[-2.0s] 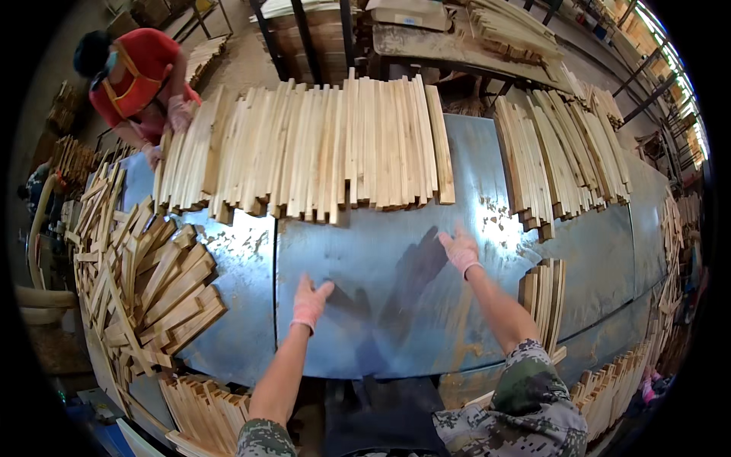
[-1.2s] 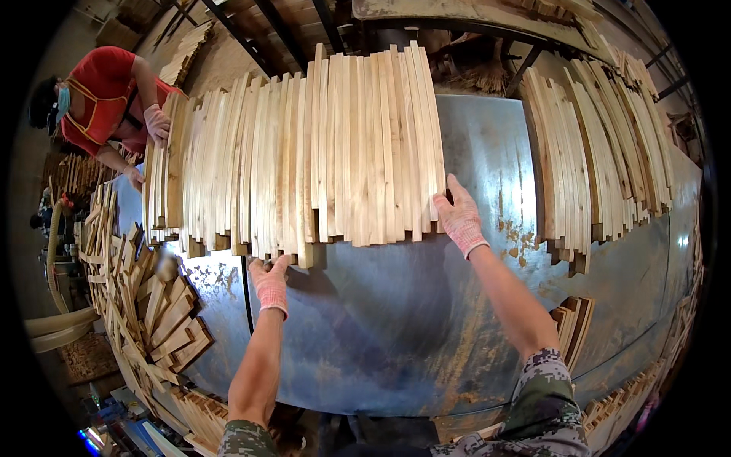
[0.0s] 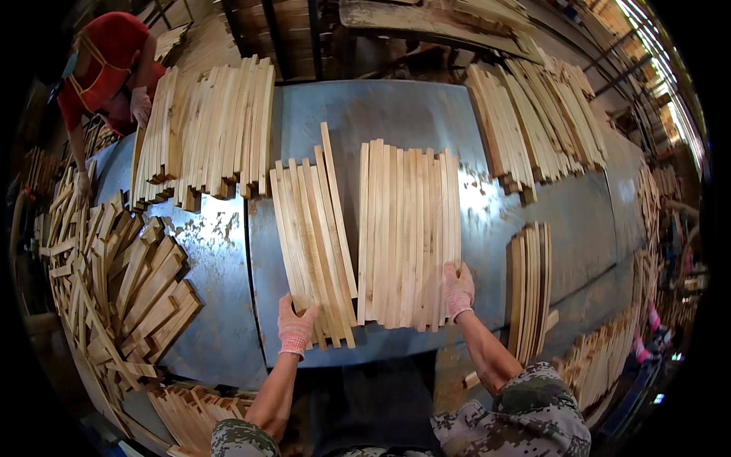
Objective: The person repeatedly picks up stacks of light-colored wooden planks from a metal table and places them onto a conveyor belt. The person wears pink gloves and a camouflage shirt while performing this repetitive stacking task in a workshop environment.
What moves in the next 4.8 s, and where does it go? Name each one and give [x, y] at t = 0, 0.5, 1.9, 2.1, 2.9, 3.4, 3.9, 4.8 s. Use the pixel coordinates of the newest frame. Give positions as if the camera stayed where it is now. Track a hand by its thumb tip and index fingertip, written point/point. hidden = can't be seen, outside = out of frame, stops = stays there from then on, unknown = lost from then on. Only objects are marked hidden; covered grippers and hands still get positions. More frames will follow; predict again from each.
wide batch of pale planks: [371, 238] [360, 327] [360, 364] [335, 370] outside outside hidden hidden
left hand: [317, 307]/[294, 295] [282, 354]/[270, 348] [302, 371]/[296, 348] [287, 387]/[276, 359] outside outside outside outside
right hand: [449, 264]/[454, 265] [433, 346]/[430, 347] [432, 374]/[424, 369] [427, 372]/[419, 364] outside/[239, 443] outside outside outside

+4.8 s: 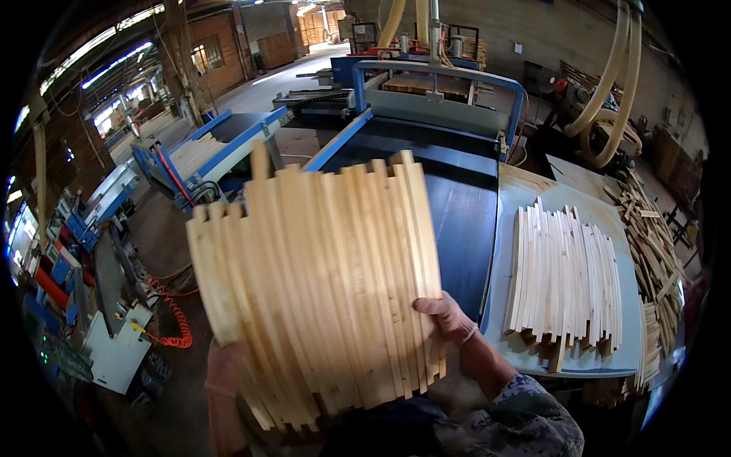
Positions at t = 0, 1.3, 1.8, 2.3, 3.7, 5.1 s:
wide batch of pale planks: [320, 291] [349, 215] [350, 213] [344, 205] stops
batch of knotty pale planks: [551, 274] [551, 274] [551, 274] [555, 274] [493, 248] [464, 235]
narrow batch of pale planks: [603, 283] [603, 283] [603, 283] [603, 283] [564, 258] [550, 265]
left hand: [241, 340]/[242, 326] [306, 212]/[300, 195] [347, 226]/[352, 211] [454, 277]/[460, 261] [449, 279]/[434, 247] [481, 264]/[479, 242]
right hand: [418, 303]/[406, 295] [395, 216]/[393, 221] [390, 225]/[404, 230] [528, 268]/[536, 266] [571, 274]/[576, 289] [525, 247]/[533, 231]

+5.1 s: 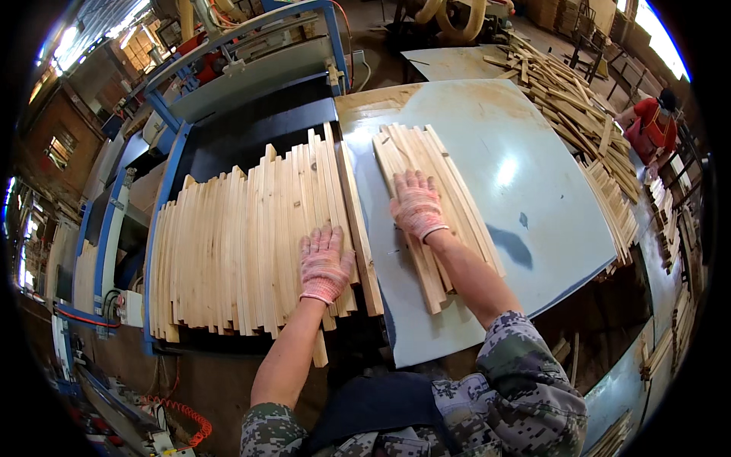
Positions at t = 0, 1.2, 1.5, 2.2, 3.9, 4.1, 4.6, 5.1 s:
batch of knotty pale planks: [311, 234] [305, 234] [304, 233] [273, 128] hidden hidden hidden hidden
left hand: [349, 253]/[335, 227] [143, 309]/[123, 307] [139, 312]/[123, 306] [302, 384]/[303, 389] [460, 352]/[453, 345] [465, 361]/[457, 362] [540, 361]/[537, 361] [593, 424]/[589, 419]
right hand: [395, 200]/[400, 174] [376, 214]/[384, 199] [362, 213]/[373, 200] [344, 257]/[356, 236] [462, 444]/[453, 445] [455, 449]/[444, 451] [527, 446]/[522, 446] outside

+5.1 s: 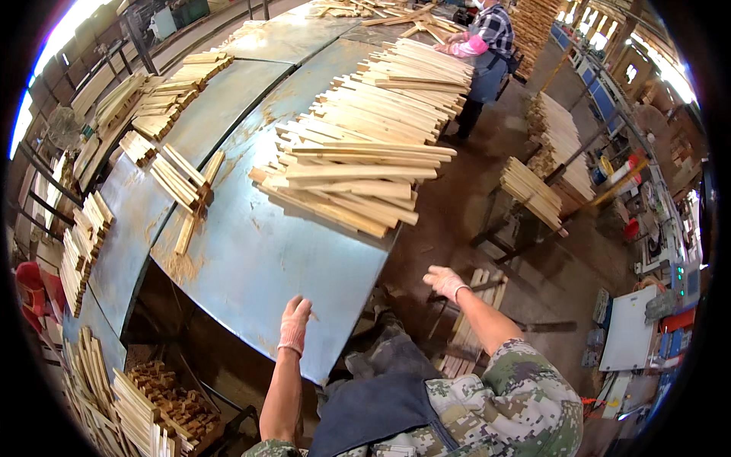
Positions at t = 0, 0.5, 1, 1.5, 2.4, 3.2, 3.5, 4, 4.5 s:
small bundle of wooden strips: [360, 169] [362, 160] [350, 161] [348, 159] [355, 145] [271, 194] [233, 280] [358, 257] [543, 315]
left hand: [305, 303]/[302, 298] [341, 198]/[344, 205] [351, 184]/[349, 193] [363, 177]/[361, 182] [378, 164]/[376, 174] [286, 222]/[283, 205] [299, 307]/[278, 270] [362, 303]/[359, 282] [442, 319]/[433, 308]
right hand: [423, 277]/[426, 273] [392, 179]/[391, 146] [387, 162]/[383, 143] [371, 159]/[368, 143] [372, 147]/[372, 136] [315, 246]/[295, 187] [290, 320]/[281, 250] [368, 325]/[404, 268] [524, 329]/[545, 320]

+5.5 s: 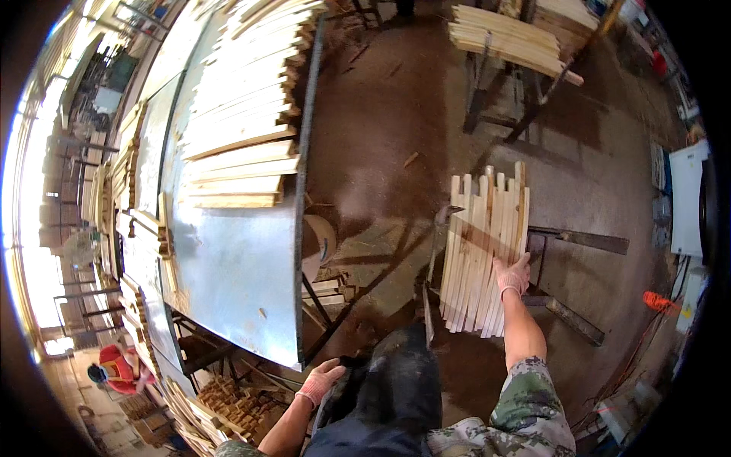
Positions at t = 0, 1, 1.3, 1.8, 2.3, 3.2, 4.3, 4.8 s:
small bundle of wooden strips: [508, 234] [462, 227] hidden hidden hidden hidden hidden hidden
wide layer of wooden strips: [240, 137] [240, 137] [245, 142] [246, 126] [252, 135] [232, 131] [252, 148] [214, 185]
left hand: [343, 367]/[339, 360] [270, 231]/[270, 231] [265, 199]/[265, 207] [255, 169]/[256, 181] [261, 158]/[259, 178] [228, 207]/[236, 213] [243, 206]/[250, 206] [197, 250]/[203, 248]
right hand: [498, 261]/[528, 255] [356, 193]/[364, 176] [340, 120]/[354, 111] [311, 41]/[330, 34] [310, 33]/[325, 43] [302, 85]/[327, 83] [296, 99]/[308, 107] [242, 116]/[257, 117]

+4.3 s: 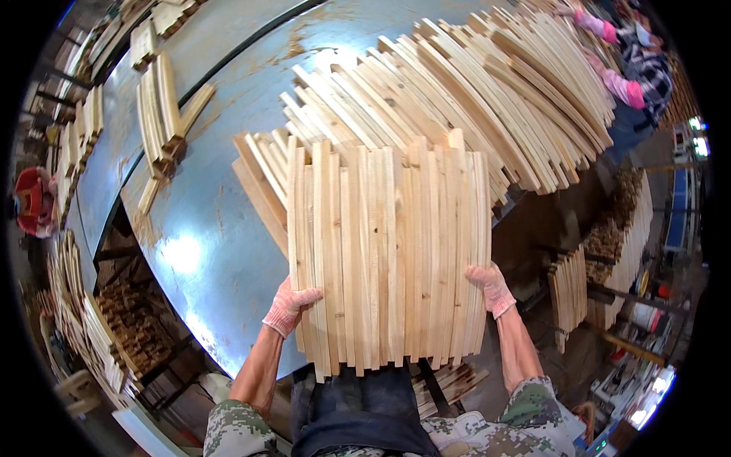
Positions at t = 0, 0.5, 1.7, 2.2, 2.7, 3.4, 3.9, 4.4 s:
wide layer of wooden strips: [388, 254] [306, 292] outside [155, 454] [162, 453] outside outside outside
left hand: [321, 293]/[317, 270] [255, 348]/[246, 312] outside outside outside outside outside outside
right hand: [471, 271]/[461, 260] [445, 299]/[437, 265] [134, 421]/[134, 411] [128, 411]/[128, 406] [135, 429]/[135, 422] [146, 437]/[142, 425] [140, 430]/[138, 421] [140, 431]/[133, 415]

